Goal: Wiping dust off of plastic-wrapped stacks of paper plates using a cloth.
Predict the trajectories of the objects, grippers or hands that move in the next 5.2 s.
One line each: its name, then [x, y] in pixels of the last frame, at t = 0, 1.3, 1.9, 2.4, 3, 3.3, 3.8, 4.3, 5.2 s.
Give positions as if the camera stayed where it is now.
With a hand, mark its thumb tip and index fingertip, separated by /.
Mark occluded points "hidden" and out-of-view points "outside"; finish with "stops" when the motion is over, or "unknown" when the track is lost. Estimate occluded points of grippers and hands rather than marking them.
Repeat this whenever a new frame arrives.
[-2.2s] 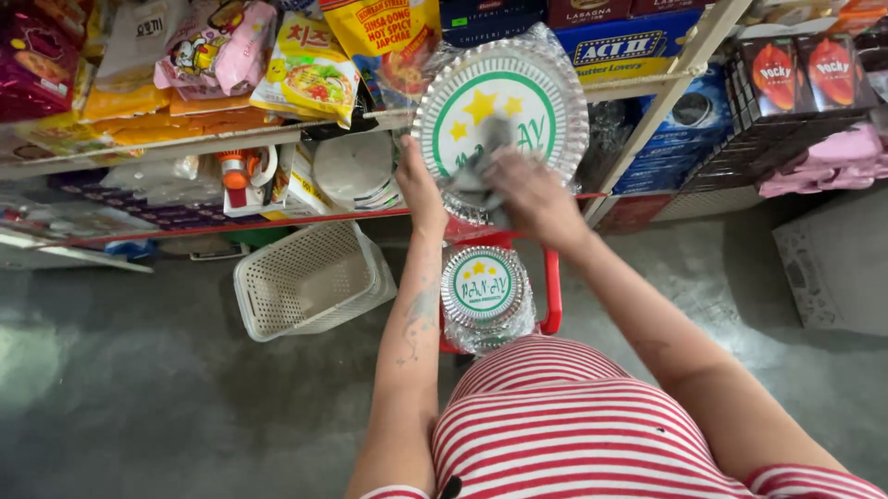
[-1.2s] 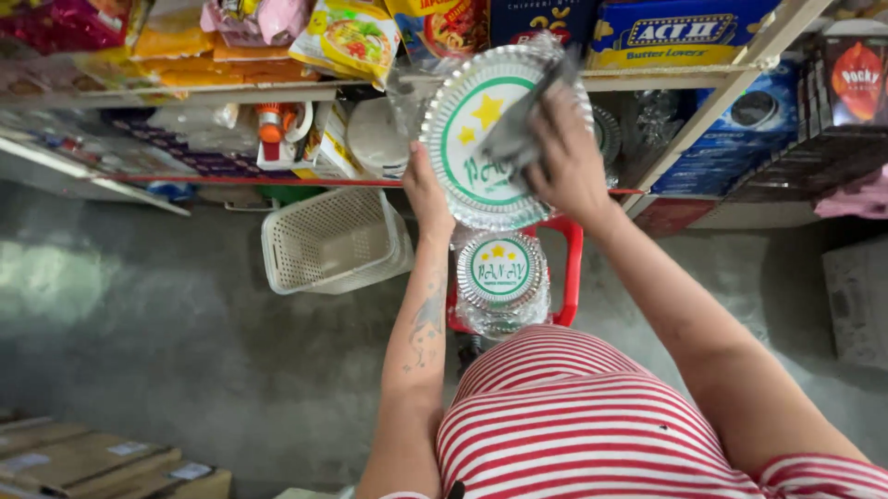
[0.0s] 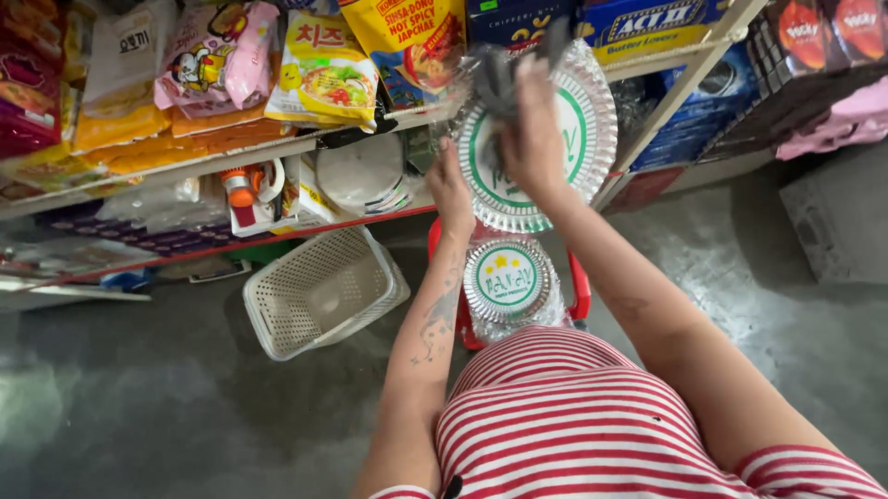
gray cloth: [508, 72] [547, 59] [544, 56] [551, 103] [503, 157] [488, 148] [480, 119] [474, 155] [498, 144]
wrapped stack of silver paper plates: [534, 136] [499, 121] [501, 125] [465, 122] [480, 146] [502, 165] [521, 186] [512, 165] [494, 187]
left hand: [444, 144]/[463, 160] [426, 126]/[447, 131] [427, 134]/[446, 134] [385, 140]/[407, 136] [452, 137]/[496, 132] [429, 164]/[468, 150] [449, 178]/[481, 167] [437, 171]/[465, 154] [434, 159]/[469, 161]
right hand: [518, 119]/[528, 65] [527, 100]/[525, 60] [521, 98]/[523, 57] [525, 134]/[541, 93] [506, 166]/[512, 161] [485, 166]/[480, 140] [475, 121]/[462, 111] [465, 194]/[459, 150] [491, 162]/[495, 127]

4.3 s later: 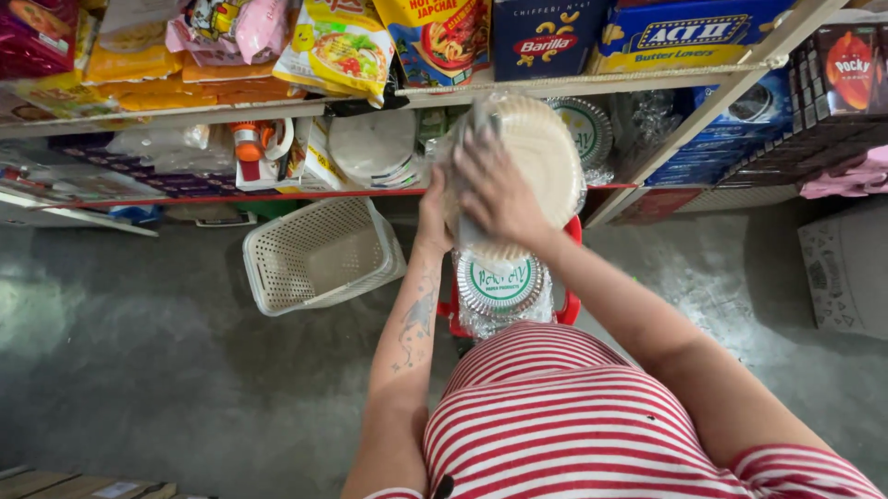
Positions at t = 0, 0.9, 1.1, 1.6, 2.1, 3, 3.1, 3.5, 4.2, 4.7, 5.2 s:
gray cloth: [475, 159] [504, 148] [475, 197] [550, 151] [442, 199] [493, 123] [471, 141] [469, 149] [480, 147] [481, 191] [488, 185]
wrapped stack of silver paper plates: [513, 173] [490, 191] [462, 193] [475, 176] [472, 169] [521, 187] [525, 187] [527, 183] [532, 199] [508, 186] [531, 181]
left hand: [437, 167]/[468, 154] [435, 154]/[472, 160] [438, 153]/[476, 167] [408, 179]/[426, 177] [394, 178]/[412, 176] [444, 173]/[462, 190] [444, 179]/[457, 171] [443, 175]/[461, 182] [452, 183]/[463, 181] [427, 175]/[442, 178] [449, 175]/[465, 179]
right hand: [459, 196]/[459, 152] [494, 165]/[504, 130] [462, 247]/[467, 182] [535, 156]/[547, 148] [444, 246]/[433, 217] [487, 159]/[464, 116] [455, 187]/[448, 149] [462, 195]/[450, 157] [464, 180]/[446, 142] [484, 235]/[471, 200] [478, 230]/[471, 200]

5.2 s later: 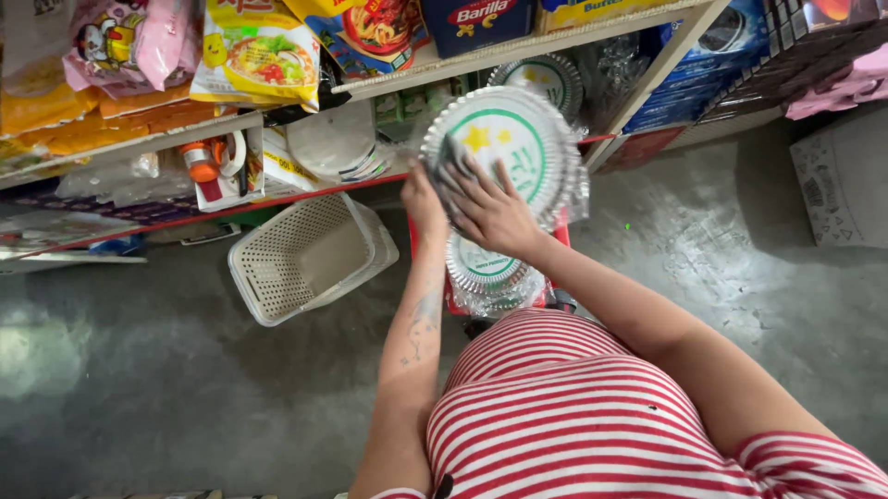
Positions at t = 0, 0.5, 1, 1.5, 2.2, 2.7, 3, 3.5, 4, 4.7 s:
gray cloth: [455, 169] [593, 212] [610, 126] [597, 96] [549, 224] [554, 165] [511, 69] [565, 15] [562, 12] [487, 44]
wrapped stack of silver paper plates: [499, 158] [541, 187] [563, 103] [548, 81] stops
wrapped stack of silver paper plates: [490, 256] [490, 256] [490, 256] [490, 256] [506, 246] [512, 205] [518, 149] [526, 99] [509, 83] [527, 87]
left hand: [415, 162]/[434, 162] [494, 160]/[492, 180] [550, 143]/[523, 140] [532, 123]/[509, 116] [468, 249]/[463, 253] [465, 199]/[451, 194] [454, 157]/[457, 155] [443, 114]/[462, 109] [422, 101]/[445, 107] [435, 107]/[441, 88]
right hand: [452, 218]/[440, 187] [584, 217]/[588, 208] [605, 138]/[616, 122] [588, 100]/[604, 86] [545, 229]/[553, 216] [547, 182]/[562, 158] [508, 103]/[510, 45] [544, 31]/outside [534, 44]/outside [452, 129]/[441, 76]

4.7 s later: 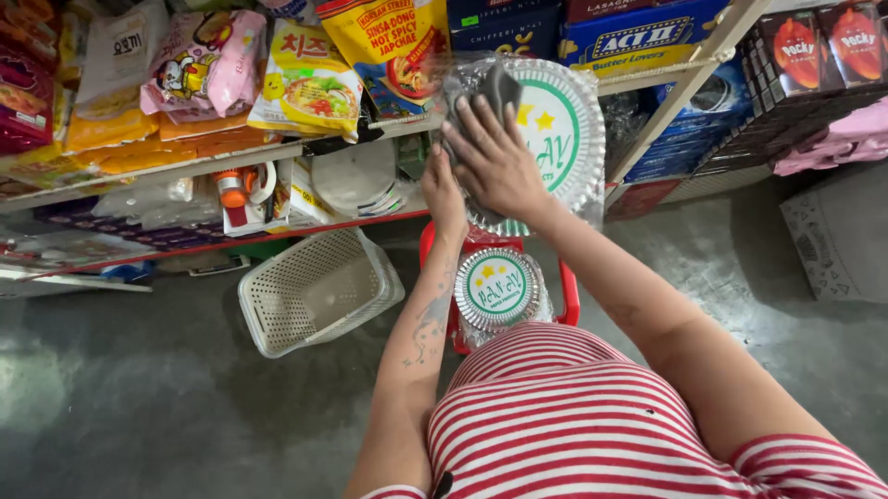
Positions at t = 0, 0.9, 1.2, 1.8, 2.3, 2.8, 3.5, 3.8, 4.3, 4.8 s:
gray cloth: [486, 100] [487, 107] [539, 94] [515, 124] [548, 198] [482, 210] [500, 152] [528, 188] [524, 161] [544, 191]
wrapped stack of silver paper plates: [524, 141] [530, 160] [521, 165] [518, 176] [484, 176] [503, 205] [511, 215] [485, 196] [520, 225] [493, 170]
left hand: [438, 151]/[445, 137] [449, 161]/[468, 168] [445, 165]/[463, 175] [448, 170]/[457, 167] [422, 182]/[428, 181] [439, 198]/[477, 188] [468, 231]/[479, 216] [446, 213]/[457, 195] [483, 219]/[495, 212] [460, 153]/[455, 162]
right hand: [451, 170]/[444, 124] [461, 158]/[453, 118] [505, 114]/[527, 71] [476, 161]/[489, 116] [535, 175]/[540, 163] [472, 252]/[472, 228] [488, 175]/[475, 145] [508, 215]/[513, 182] [508, 163]/[503, 160] [536, 194]/[537, 179]

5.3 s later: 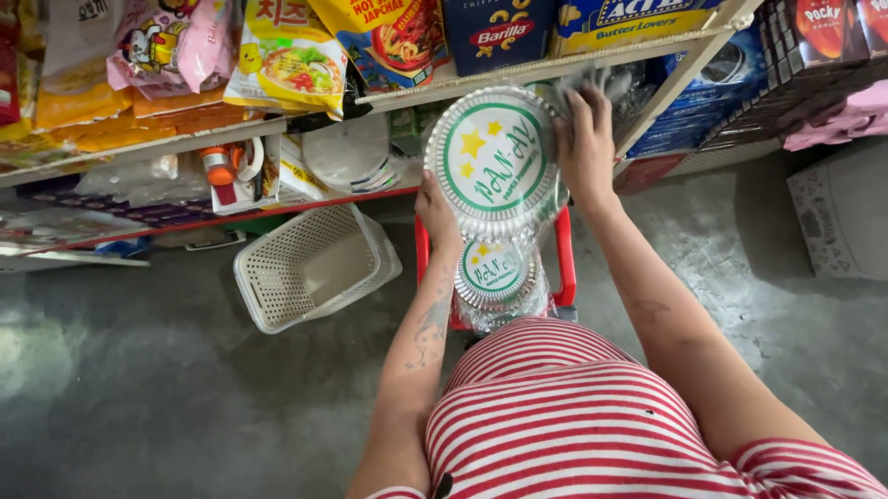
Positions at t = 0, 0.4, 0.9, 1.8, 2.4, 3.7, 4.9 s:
gray cloth: [583, 100] [447, 172] [461, 163] [551, 109] [507, 119] [537, 136] [496, 135]
wrapped stack of silver paper plates: [494, 158] [503, 151] [506, 150] [542, 176] [532, 170] [485, 165] [533, 191]
left hand: [425, 174]/[441, 163] [425, 165]/[430, 154] [425, 149]/[439, 148] [492, 228]/[484, 219] [454, 175]/[476, 161] [414, 173]/[443, 161] [461, 192]/[480, 181]
right hand: [562, 117]/[569, 94] [461, 225]/[446, 196] [456, 222]/[448, 188] [523, 127]/[545, 75] [498, 159]/[482, 146] [512, 178]/[512, 142] [466, 183]/[464, 143]

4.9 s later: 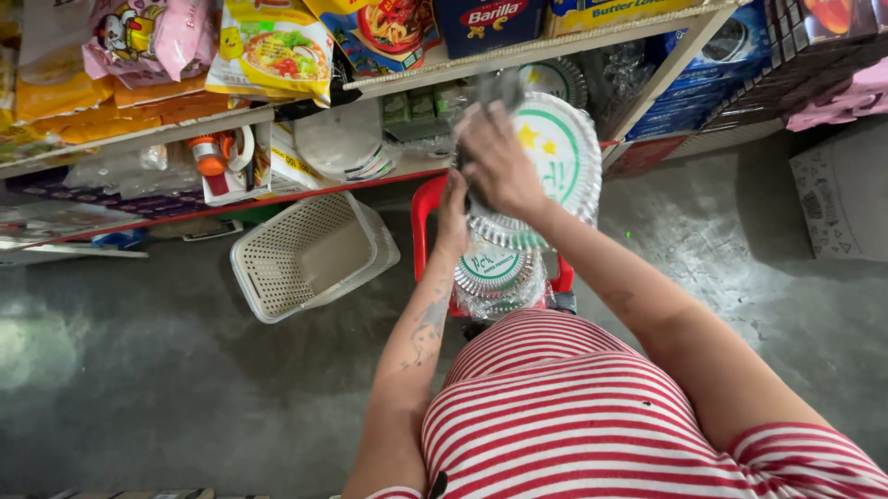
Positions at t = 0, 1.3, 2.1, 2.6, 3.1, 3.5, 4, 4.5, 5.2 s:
gray cloth: [490, 111] [518, 108] [518, 120] [486, 127] [478, 107] [493, 166] [612, 235] [593, 196] [611, 151]
wrapped stack of silver paper plates: [530, 169] [516, 167] [531, 171] [529, 177] [508, 161] [493, 153] [543, 170] [575, 127] [561, 108]
left hand: [456, 173]/[475, 161] [450, 180]/[453, 166] [467, 180]/[478, 169] [459, 179]/[458, 200] [440, 173]/[446, 163] [444, 170]/[445, 164] [496, 178]/[501, 182] [558, 152]/[526, 145] [542, 143]/[520, 128]
right hand: [460, 163]/[457, 121] [499, 134]/[504, 95] [500, 127]/[511, 81] [477, 104]/[479, 80] [462, 149]/[446, 119] [469, 211]/[463, 182] [643, 196]/[608, 202] [601, 172]/[604, 173] [599, 123]/[610, 134]

